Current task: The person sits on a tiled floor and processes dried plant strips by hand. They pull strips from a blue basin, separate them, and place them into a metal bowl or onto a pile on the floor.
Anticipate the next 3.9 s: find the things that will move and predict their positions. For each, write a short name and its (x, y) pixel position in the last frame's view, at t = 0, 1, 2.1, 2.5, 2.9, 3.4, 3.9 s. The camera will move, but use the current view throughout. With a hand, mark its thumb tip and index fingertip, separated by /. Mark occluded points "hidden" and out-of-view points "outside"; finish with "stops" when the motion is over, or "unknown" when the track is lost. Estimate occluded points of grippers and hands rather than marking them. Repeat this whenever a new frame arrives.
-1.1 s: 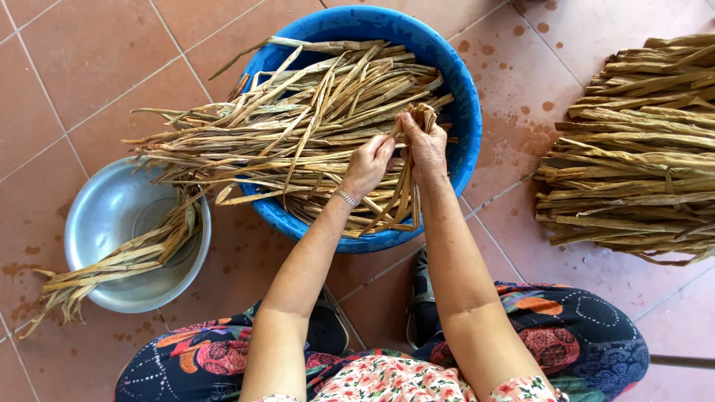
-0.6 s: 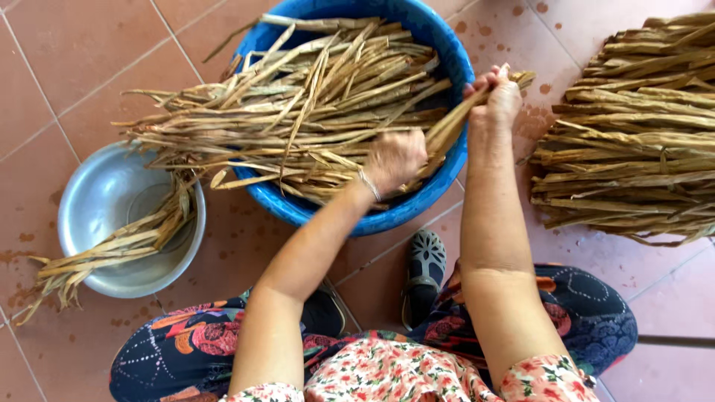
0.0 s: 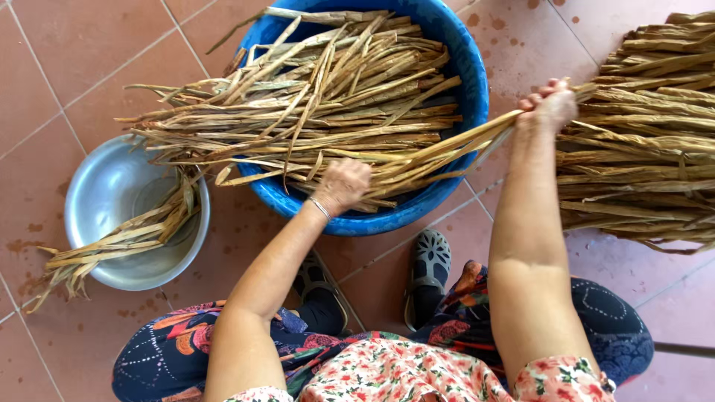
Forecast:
bunch of dried plant strips: (449, 152) (409, 160) (413, 161) (457, 128) (458, 138) (457, 152) (445, 153)
left hand: (362, 176)/(360, 178) (306, 95)/(302, 76) (412, 98)/(409, 106) (433, 146)/(427, 151) (384, 181)/(379, 189) (336, 143)/(341, 141) (395, 105)/(395, 109)
right hand: (566, 78)/(553, 81) (417, 95)/(423, 97) (419, 77)/(410, 85) (530, 55)/(519, 58) (587, 61)/(571, 63) (539, 54)/(522, 67) (466, 67)/(473, 71)

